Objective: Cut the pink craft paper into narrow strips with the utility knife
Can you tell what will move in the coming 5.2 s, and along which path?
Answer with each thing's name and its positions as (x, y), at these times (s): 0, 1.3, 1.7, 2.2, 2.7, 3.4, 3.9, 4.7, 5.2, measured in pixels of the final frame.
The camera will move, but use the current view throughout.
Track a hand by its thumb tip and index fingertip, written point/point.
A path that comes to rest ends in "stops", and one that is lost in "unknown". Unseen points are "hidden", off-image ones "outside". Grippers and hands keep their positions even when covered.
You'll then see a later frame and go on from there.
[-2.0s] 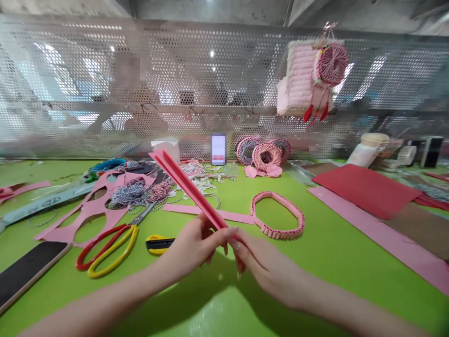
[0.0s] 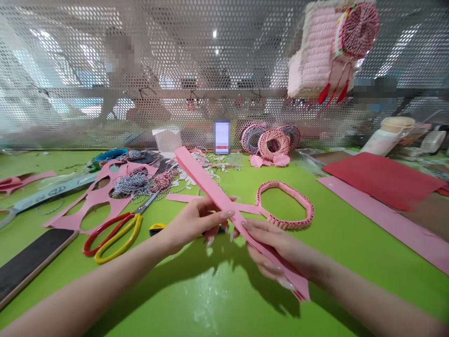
accordion-folded pink paper: (237, 218) (229, 216) (255, 251) (258, 267) (272, 281) (257, 279) (259, 281) (263, 282) (262, 282)
yellow and black utility knife: (160, 229) (160, 229) (184, 233) (175, 226) (172, 271) (184, 280) (183, 276) (172, 274) (166, 275)
left hand: (236, 212)/(233, 212) (234, 217)/(220, 235) (187, 237)/(189, 224) (172, 228)/(177, 217) (158, 270)/(173, 257) (144, 289)/(183, 271) (147, 284)/(186, 267) (132, 275)/(176, 267) (128, 276)/(171, 266)
right hand: (243, 227)/(235, 239) (241, 227)/(237, 234) (256, 248)/(283, 260) (265, 262)/(272, 261) (245, 270)/(244, 271) (243, 271)/(240, 270) (242, 272)/(225, 260) stops

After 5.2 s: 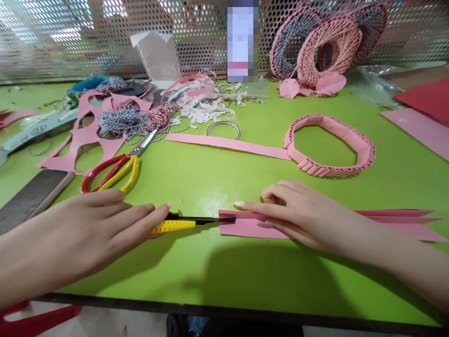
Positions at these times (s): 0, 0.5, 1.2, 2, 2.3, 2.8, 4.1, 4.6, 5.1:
accordion-folded pink paper: (284, 231) (285, 229) (300, 224) (314, 222) (311, 224) (313, 226) (307, 225) (305, 221) (275, 200)
yellow and black utility knife: (167, 223) (154, 226) (216, 282) (228, 226) (227, 226) (224, 224) hidden hidden (133, 216)
left hand: (123, 221)/(171, 214) (105, 227)/(151, 216) (172, 266)/(201, 259) (181, 229)/(240, 224) stops
right hand: (262, 218)/(240, 209) (263, 219)/(241, 208) (269, 222)/(247, 197) (303, 213)/(285, 209) (303, 215)/(282, 209) (304, 215)/(280, 209) (305, 215)/(280, 209) (277, 220)/(274, 211) (264, 177)/(256, 178)

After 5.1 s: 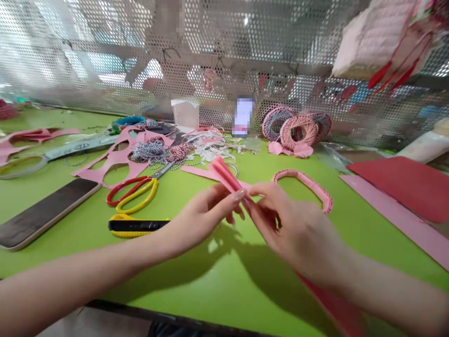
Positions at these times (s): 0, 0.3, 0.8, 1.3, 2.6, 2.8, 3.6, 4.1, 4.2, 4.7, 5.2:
accordion-folded pink paper: (258, 217) (251, 228) (252, 236) (257, 241) (248, 248) (248, 248) (247, 247) (247, 248) (249, 250) (247, 243) (253, 246)
left hand: (247, 196)/(239, 213) (233, 193)/(227, 205) (237, 203)/(229, 222) (237, 207)/(228, 226) (236, 205)/(227, 216) (238, 208)/(226, 219) (235, 202)/(222, 213) (236, 206)/(223, 217) (236, 206)/(224, 218) (235, 203)/(221, 214) (233, 201)/(230, 206)
right hand: (253, 203)/(249, 203) (248, 198)/(239, 166) (237, 192)/(235, 185) (246, 189)/(243, 174) (243, 211)/(227, 209) (244, 210)/(228, 207) (246, 212)/(237, 215) (246, 214)/(239, 221) (245, 215)/(239, 222) (256, 204)/(247, 209) (252, 209)/(242, 213)

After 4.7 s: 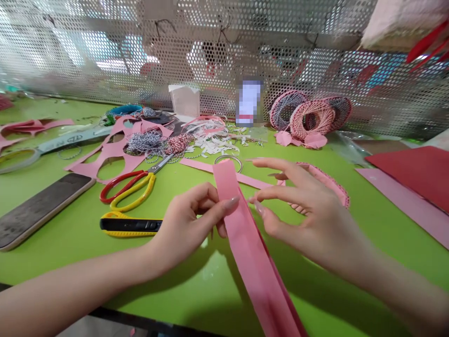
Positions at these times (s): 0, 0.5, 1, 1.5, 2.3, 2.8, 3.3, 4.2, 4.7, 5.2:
accordion-folded pink paper: (253, 253) (260, 257) (254, 260) (256, 261) (259, 262) (261, 256) (258, 260) (261, 262) (264, 261) (264, 253)
left hand: (239, 203)/(223, 216) (237, 202)/(233, 206) (235, 203)/(226, 212) (241, 211)/(235, 209) (238, 215)/(235, 212) (238, 212)/(233, 206) (239, 215)/(236, 205) (237, 217)/(237, 203) (237, 216)/(235, 207) (235, 213)/(232, 204)
right hand: (264, 206)/(253, 210) (260, 212)/(246, 217) (251, 218)/(244, 226) (252, 217)/(243, 227) (264, 209)/(250, 213) (266, 219)/(249, 223) (259, 219)/(249, 233) (253, 222)/(245, 231) (254, 219)/(246, 226) (269, 217)/(256, 223)

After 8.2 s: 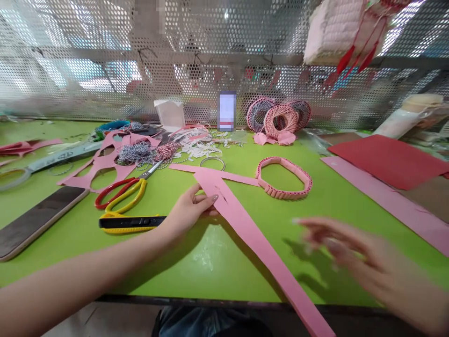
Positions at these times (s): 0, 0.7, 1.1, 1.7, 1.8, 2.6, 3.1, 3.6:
accordion-folded pink paper: (249, 230) (254, 223) (257, 225) (255, 221) (255, 222) stops
yellow and black utility knife: (144, 222) (149, 222) (132, 210) (203, 237) (210, 234) (224, 217) (224, 214) (217, 215)
left hand: (220, 197)/(217, 189) (162, 233)/(154, 216) (139, 209)/(141, 209) (185, 240)/(206, 230) (185, 236)/(212, 231) (193, 231)/(232, 215) (192, 230)/(233, 210) (184, 225)/(226, 210)
right hand: (299, 237)/(283, 218) (250, 221)/(262, 227) (254, 216)/(259, 222) (263, 220)/(259, 209) (268, 220)/(263, 212) (271, 218)/(261, 215) stops

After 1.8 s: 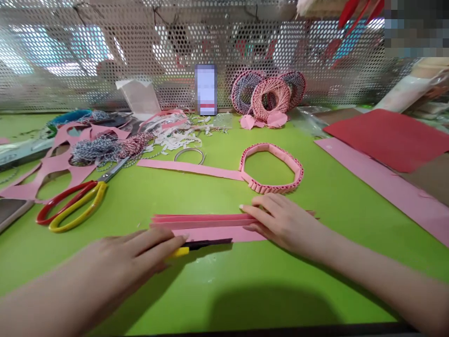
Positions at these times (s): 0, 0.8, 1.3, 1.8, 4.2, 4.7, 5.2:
accordion-folded pink paper: (235, 227) (236, 226) (238, 229) (237, 229) (236, 237) (216, 246) (208, 247)
yellow and black utility knife: (175, 251) (189, 232) (187, 230) (180, 230) (172, 272) hidden hidden
left hand: (145, 256)/(182, 244) (153, 249)/(197, 230) (152, 248)/(197, 224) (143, 243)/(190, 223) (173, 275)/(197, 268) unknown
right hand: (249, 224)/(245, 212) (252, 223)/(242, 216) (255, 221)/(244, 216) (256, 222)/(244, 215) (239, 231)/(249, 228) (238, 235)/(237, 238) (241, 235)/(250, 233)

